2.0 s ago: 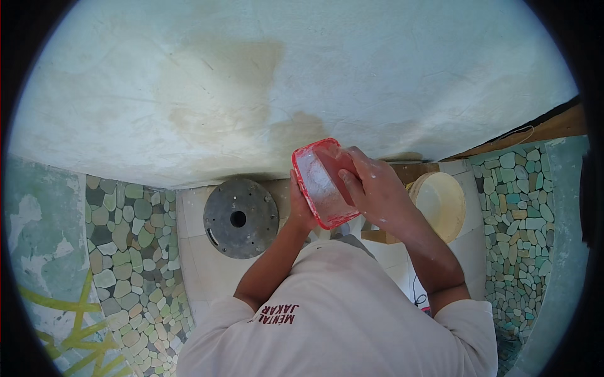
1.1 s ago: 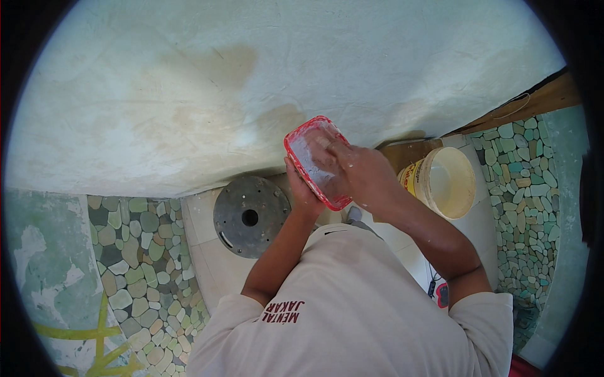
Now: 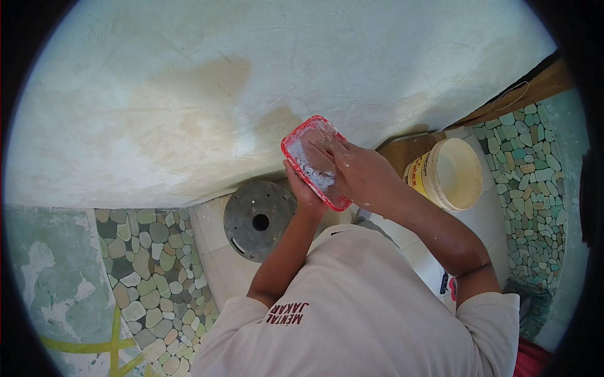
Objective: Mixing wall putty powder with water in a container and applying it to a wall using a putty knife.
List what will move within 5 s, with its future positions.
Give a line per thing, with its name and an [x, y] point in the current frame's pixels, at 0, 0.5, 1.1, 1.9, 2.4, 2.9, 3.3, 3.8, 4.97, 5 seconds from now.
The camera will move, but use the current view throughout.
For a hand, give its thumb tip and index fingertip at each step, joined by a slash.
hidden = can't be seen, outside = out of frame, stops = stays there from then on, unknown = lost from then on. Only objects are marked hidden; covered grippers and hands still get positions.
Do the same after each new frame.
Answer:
clear plastic container with red rim: [319, 163] [320, 165] [316, 166] [313, 168] [319, 172] [327, 171] [354, 174] [379, 173] [381, 179] [381, 181]
red plastic putty knife: [327, 156] [318, 164] [319, 159] [315, 165] [318, 176] [328, 183] [365, 168] [389, 175] [396, 190] [396, 192]
left hand: [285, 158]/[312, 139] [285, 158]/[312, 141] [280, 163]/[308, 142] [275, 166]/[304, 144] [280, 167]/[310, 148] [293, 167]/[320, 148] [313, 162]/[347, 146] [348, 164]/[375, 150] [347, 170]/[376, 154] [345, 171]/[376, 154]
right hand: [339, 170]/[330, 149] [325, 167]/[314, 152] [331, 170]/[326, 156] [325, 171]/[315, 158] [329, 180]/[317, 168] [341, 188]/[330, 172] [376, 182]/[371, 169] [402, 183]/[403, 179] [408, 196]/[400, 186] [409, 198]/[401, 189]

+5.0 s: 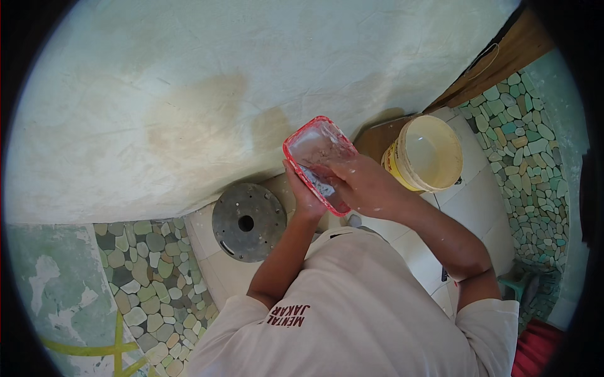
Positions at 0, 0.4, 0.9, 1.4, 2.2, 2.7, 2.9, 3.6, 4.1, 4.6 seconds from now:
clear plastic container with red rim: [322, 165] [318, 167] [317, 169] [300, 160] [298, 156] [310, 159] [309, 161] [311, 160] [319, 163] [317, 162]
red plastic putty knife: [321, 172] [307, 172] [308, 168] [308, 152] [296, 151] [300, 149] [300, 161] [310, 157] [320, 149] [306, 155]
left hand: [282, 160]/[314, 140] [276, 164]/[308, 143] [277, 162]/[309, 144] [258, 162]/[295, 135] [255, 161]/[282, 134] [267, 155]/[297, 134] [269, 154]/[301, 137] [263, 153]/[300, 131] [274, 151]/[312, 134] [281, 142]/[312, 128]
right hand: [336, 176]/[328, 168] [318, 180]/[307, 162] [325, 177]/[320, 166] [328, 165]/[326, 155] [312, 164]/[307, 152] [320, 163]/[311, 146] [328, 173]/[316, 158] [326, 168]/[316, 159] [335, 163]/[335, 156] [331, 169]/[314, 161]

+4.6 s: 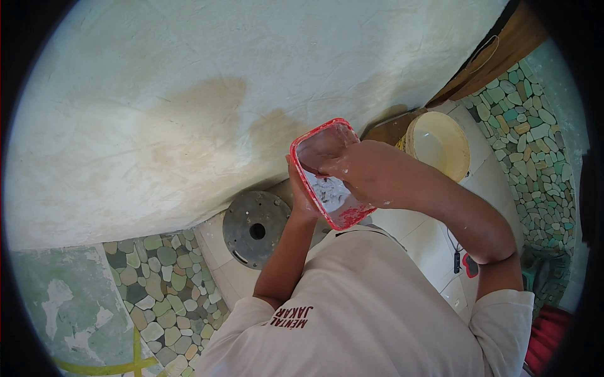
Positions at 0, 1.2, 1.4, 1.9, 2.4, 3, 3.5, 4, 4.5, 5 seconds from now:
clear plastic container with red rim: [332, 173] [320, 160] [313, 160] [327, 164] [321, 160] [330, 165] [322, 168] [320, 169] [313, 163] [315, 162]
red plastic putty knife: [323, 169] [332, 156] [319, 162] [321, 159] [341, 160] [334, 154] [332, 168] [330, 157] [330, 157] [326, 155]
left hand: [294, 155]/[324, 138] [272, 172]/[295, 136] [278, 167]/[296, 141] [287, 154]/[323, 137] [277, 156]/[305, 135] [285, 158]/[313, 137] [295, 161]/[315, 141] [286, 162]/[308, 139] [265, 172]/[291, 141] [269, 167]/[291, 139]
right hand: [349, 181]/[331, 173] [345, 168]/[339, 158] [346, 174]/[338, 160] [343, 172]/[332, 156] [362, 171]/[355, 162] [350, 164]/[345, 135] [353, 179]/[345, 154] [347, 169]/[339, 151] [336, 170]/[330, 152] [344, 168]/[339, 152]

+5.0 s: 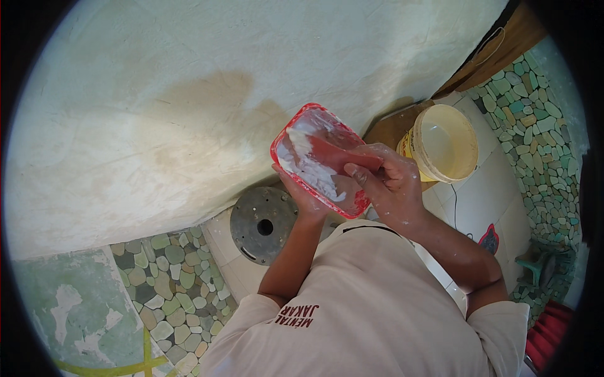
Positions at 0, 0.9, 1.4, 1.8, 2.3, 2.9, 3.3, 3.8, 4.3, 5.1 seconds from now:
clear plastic container with red rim: [322, 160] [337, 164] [330, 166] [325, 171] [319, 170] [328, 171] [327, 168] [329, 166] [344, 165] [365, 171]
red plastic putty knife: [333, 156] [357, 156] [343, 163] [335, 166] [316, 181] [327, 170] [317, 178] [335, 156] [350, 163] [378, 183]
left hand: [274, 168]/[297, 138] [280, 156]/[315, 129] [279, 172]/[308, 140] [273, 176]/[301, 146] [273, 176]/[295, 146] [275, 173]/[305, 144] [275, 172]/[305, 141] [282, 171]/[308, 141] [302, 171]/[319, 143] [369, 178]/[345, 152]
right hand: [353, 169]/[347, 152] [372, 174]/[380, 165] [359, 174]/[360, 162] [344, 180]/[346, 169] [330, 192]/[326, 182] [339, 179]/[336, 169] [330, 188]/[326, 177] [355, 183]/[344, 160] [369, 177]/[364, 165] [397, 192]/[390, 178]

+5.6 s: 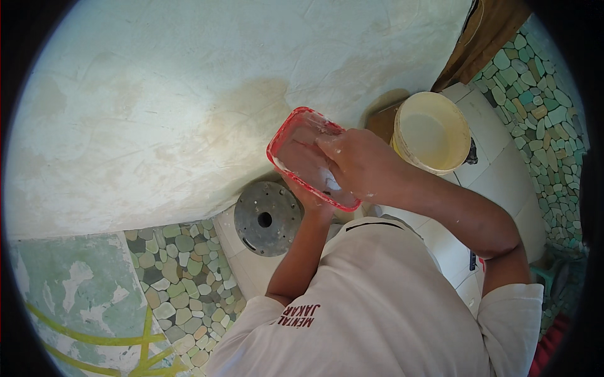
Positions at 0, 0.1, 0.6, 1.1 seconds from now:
clear plastic container with red rim: [316, 158] [322, 161] [329, 158] [332, 160]
red plastic putty knife: [318, 153] [318, 156] [328, 162] [336, 158]
left hand: [305, 168]/[291, 143] [302, 167]/[294, 142] [293, 172]/[303, 141] [303, 168]/[302, 145]
right hand: [334, 166]/[337, 158] [335, 167]/[339, 161] [351, 170]/[348, 160] [355, 172]/[355, 164]

